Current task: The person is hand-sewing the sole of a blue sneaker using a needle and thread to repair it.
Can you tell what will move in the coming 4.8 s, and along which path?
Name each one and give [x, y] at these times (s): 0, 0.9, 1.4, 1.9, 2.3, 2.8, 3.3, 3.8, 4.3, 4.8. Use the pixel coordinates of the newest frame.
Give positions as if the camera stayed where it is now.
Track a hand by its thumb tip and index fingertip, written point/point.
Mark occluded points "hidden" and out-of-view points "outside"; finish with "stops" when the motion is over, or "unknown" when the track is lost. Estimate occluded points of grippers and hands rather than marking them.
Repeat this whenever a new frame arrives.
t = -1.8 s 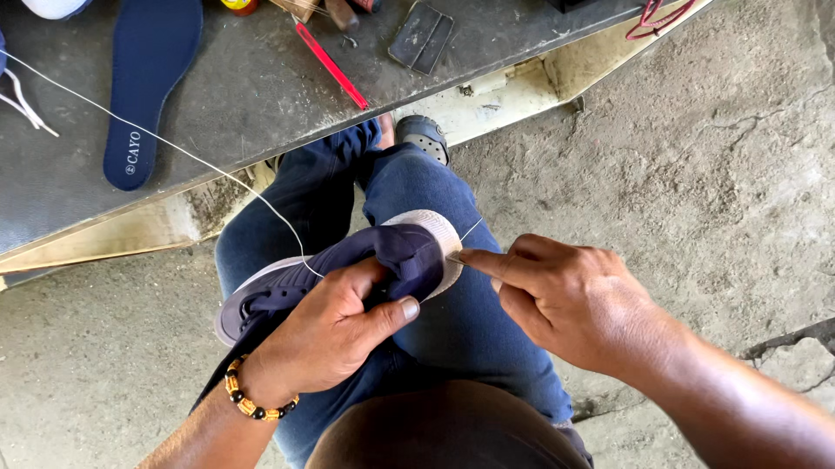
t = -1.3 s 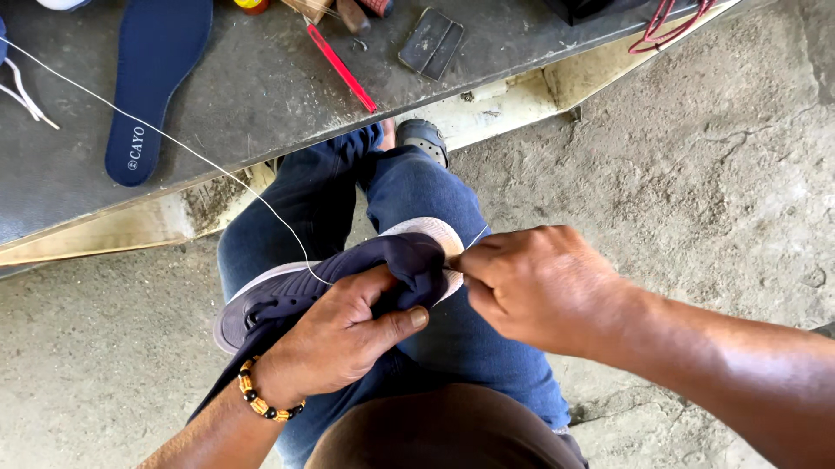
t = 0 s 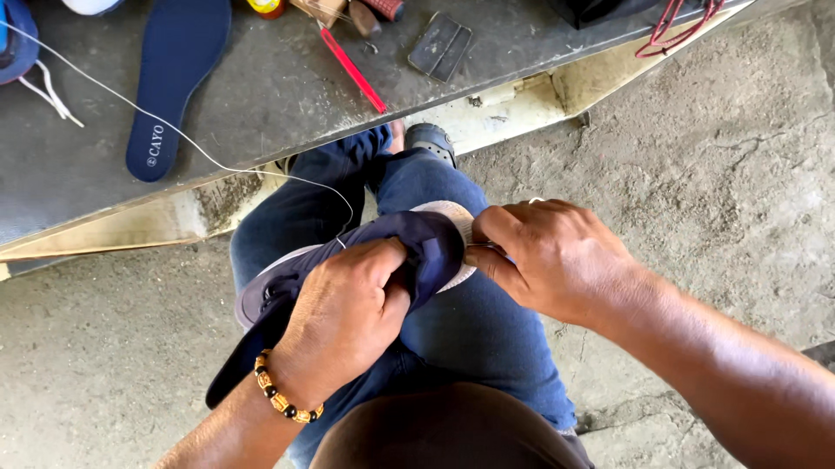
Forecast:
navy blue sneaker with white sole: [355, 254] [353, 285] [364, 281] [366, 282] [274, 309] stops
wooden-handled sewing awl: [480, 245] [503, 257] [503, 242] [507, 247] [640, 278] [759, 353] outside [558, 302] [679, 237] [536, 262]
long white sewing thread: [342, 208] [255, 252] [278, 260] [273, 254] [287, 258] [505, 266] [581, 326] [515, 276] [317, 259] [376, 278]
left hand: [391, 283]/[404, 275] [224, 260]/[232, 239] [253, 260]/[265, 240] [253, 260]/[258, 240] [245, 267]/[257, 245] [459, 306]/[465, 244] [498, 303]/[505, 290] [507, 344]/[520, 313] [257, 323]/[239, 280] [246, 429]/[222, 460]
right hand: [469, 256]/[491, 239] [464, 268]/[493, 264] [512, 244]/[491, 237] [523, 251]/[502, 243] [649, 280]/[603, 248] unknown

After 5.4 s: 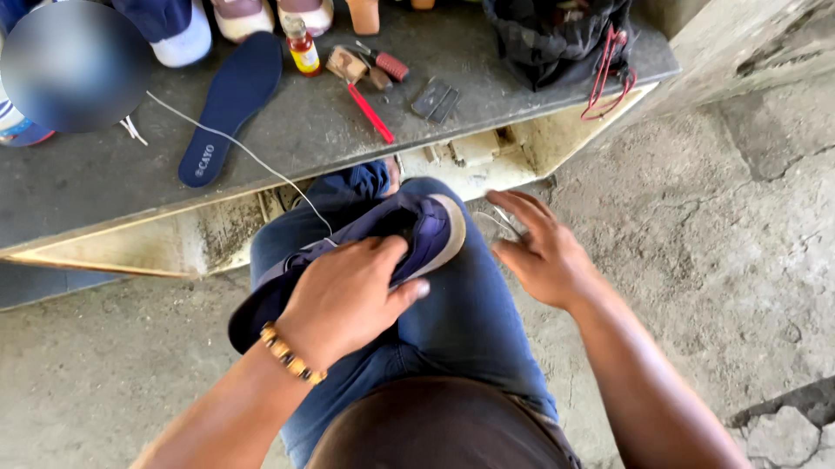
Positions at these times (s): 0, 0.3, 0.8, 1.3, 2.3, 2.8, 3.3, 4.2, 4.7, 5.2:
navy blue sneaker with white sole: [378, 234] [411, 280] [411, 291] [385, 320] [411, 297] [412, 289] [417, 289] [395, 317] [397, 315] [415, 309]
wooden-handled sewing awl: [511, 228] [500, 222] [491, 232] [541, 235] [494, 264] [463, 250] [462, 257] [475, 252] stops
long white sewing thread: [324, 224] [328, 243] [388, 288] [305, 265] [338, 193] [338, 193] [338, 193] [346, 215] [395, 264] [351, 241]
left hand: [415, 284]/[398, 267] [424, 284]/[413, 283] [408, 302]/[372, 312] [312, 298]/[304, 275] [420, 291]/[429, 283] [425, 296]/[440, 274] [430, 296]/[435, 281] [389, 275]/[398, 259] [391, 272]/[391, 264] [414, 280]/[411, 272]
right hand: [501, 244]/[490, 190] [481, 230]/[480, 241] [454, 256]/[492, 252] [506, 229]/[512, 230] [492, 272]/[469, 251] [491, 253]/[458, 254] [464, 258]/[487, 262] [479, 255]/[487, 255] [481, 254]/[482, 253] [468, 256]/[482, 254]

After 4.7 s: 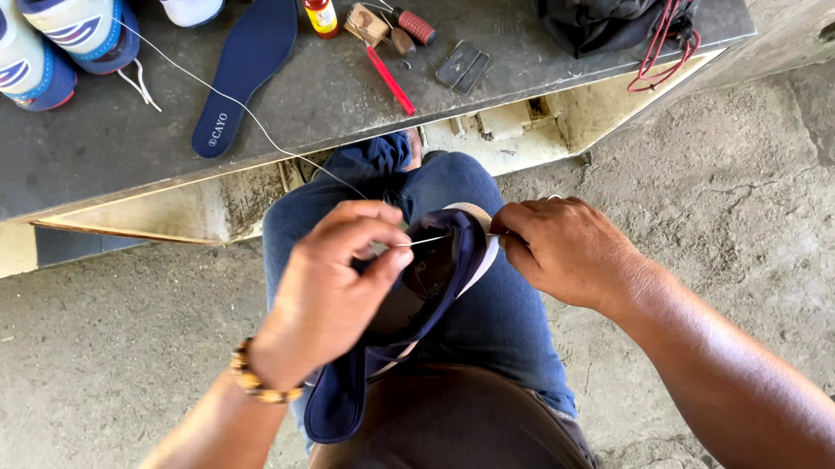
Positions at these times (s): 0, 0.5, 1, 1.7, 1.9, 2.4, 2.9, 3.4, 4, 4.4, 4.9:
navy blue sneaker with white sole: [411, 297] [431, 290] [431, 292] [410, 298] [402, 298] [401, 297] [404, 297] [402, 297] [385, 367] stops
wooden-handled sewing awl: [500, 236] [497, 237] [522, 230] [520, 235] [517, 242] [531, 239] [534, 243] [532, 243] [689, 289] [680, 264] [669, 234]
long white sewing thread: [411, 242] [367, 214] [369, 223] [392, 245] [296, 220] [336, 239] [346, 235] [350, 239] [568, 231] [651, 227] [553, 186]
left hand: [405, 254]/[404, 246] [430, 261]/[428, 252] [427, 268]/[428, 255] [369, 249]/[379, 231] [241, 215]/[247, 199] [324, 236]/[319, 196] [344, 244]/[342, 202] [356, 251]/[356, 207] [532, 257]/[542, 218] [656, 219]/[672, 217] [558, 200]/[567, 179]
right hand: [505, 238]/[507, 235] [491, 239]/[506, 237] [488, 236]/[541, 229] [478, 255]/[512, 248] [485, 251]/[505, 254] [521, 243]/[508, 234] [539, 245]/[520, 236] [536, 245]/[516, 234] [704, 299]/[654, 253] [563, 241]/[581, 252] [639, 215]/[608, 220]

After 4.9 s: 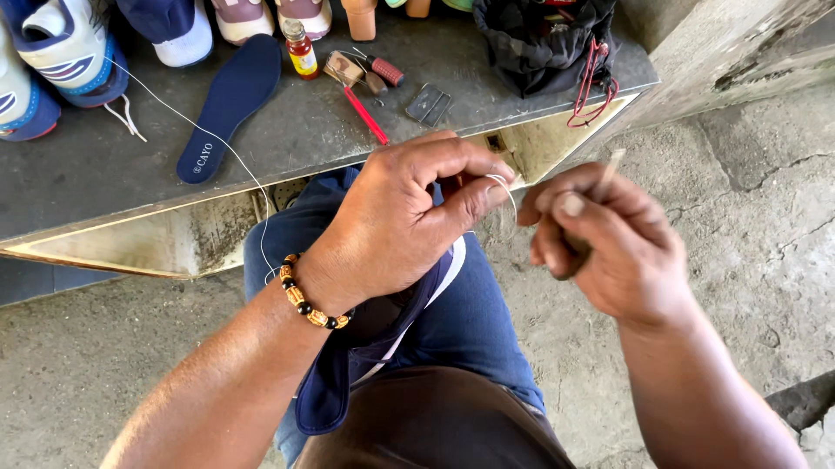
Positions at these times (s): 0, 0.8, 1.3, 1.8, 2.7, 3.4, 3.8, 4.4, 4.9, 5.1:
navy blue sneaker with white sole: [385, 319] [385, 319] [396, 307] [393, 304] [397, 292] [404, 279] [393, 252] [393, 243] [401, 258] [398, 258]
wooden-handled sewing awl: [587, 215] [584, 217] [587, 210] [484, 262] [486, 238] [487, 242] [467, 225] [469, 228] [445, 224] [442, 224]
long white sewing thread: [502, 186] [516, 195] [461, 293] [383, 256] [389, 283] [316, 241] [305, 242] stops
left hand: [504, 190]/[510, 175] [503, 194]/[515, 181] [403, 265]/[417, 251] [398, 255]/[389, 258] [387, 289]/[350, 314] [429, 281]/[430, 252] [407, 256]/[421, 226] [403, 253]/[420, 217] [401, 269]/[414, 257] [404, 270]/[419, 255]
right hand: [566, 204]/[543, 208] [573, 202]/[554, 196] [564, 207]/[572, 168] [468, 273]/[469, 265] [449, 255]/[490, 262] [493, 251]/[472, 234] [459, 228]/[442, 208] [468, 232]/[444, 216] [476, 228]/[448, 224] [471, 228]/[447, 224]

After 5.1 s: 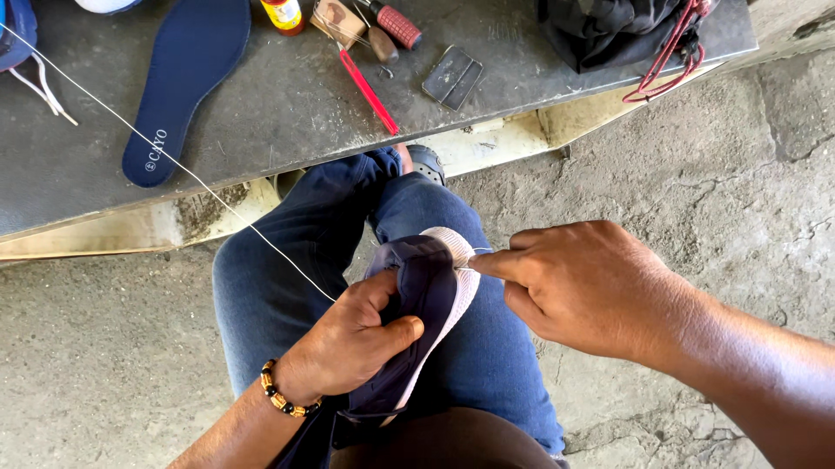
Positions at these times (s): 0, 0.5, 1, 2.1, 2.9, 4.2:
navy blue sneaker with white sole: [411, 319] [412, 315] [407, 317] [391, 341] [373, 363] [411, 338]
wooden-handled sewing awl: [467, 268] [463, 269] [464, 268] [466, 280] [477, 279] [519, 295]
long white sewing thread: [294, 264] [294, 264] [294, 264] [294, 264] [339, 297] [335, 262]
left hand: [417, 323]/[436, 303] [417, 321]/[430, 312] [414, 321]/[425, 316] [404, 316]/[419, 291] [324, 350]/[292, 317] [416, 313]/[420, 289]
right hand: [507, 284]/[473, 263] [495, 277]/[465, 267] [486, 283]/[495, 278] [472, 288]/[473, 282] [488, 287]/[496, 280] [498, 322]/[504, 313]

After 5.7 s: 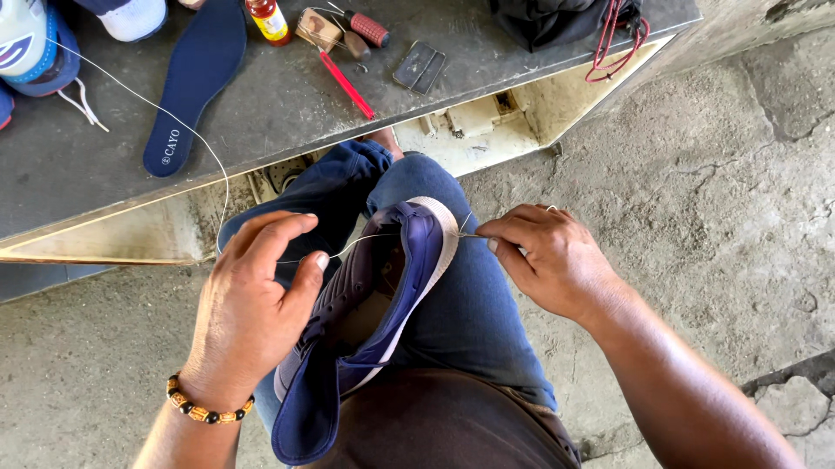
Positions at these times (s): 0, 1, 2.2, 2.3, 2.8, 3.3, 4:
navy blue sneaker with white sole: [372, 300] [268, 458] [268, 458] [367, 328] [372, 310] [375, 304] [361, 311]
wooden-handled sewing awl: [488, 237] hidden [526, 244] [501, 246] [526, 267] [477, 228] [520, 250]
long white sewing thread: [333, 254] [580, 168] [449, 292] [452, 284] [388, 242] [359, 255] [359, 246]
left hand: [314, 256]/[313, 219] [550, 234]/[544, 246] [367, 253]/[377, 239] [375, 266]/[389, 243] [364, 259]/[364, 263] [349, 271]/[321, 285] [322, 271]/[301, 244]
right hand: [495, 240]/[478, 232] [485, 228]/[513, 230] [520, 248]/[512, 233] [481, 258]/[482, 227] [529, 241]/[532, 273] [437, 246]/[486, 247] [521, 256]/[502, 242]

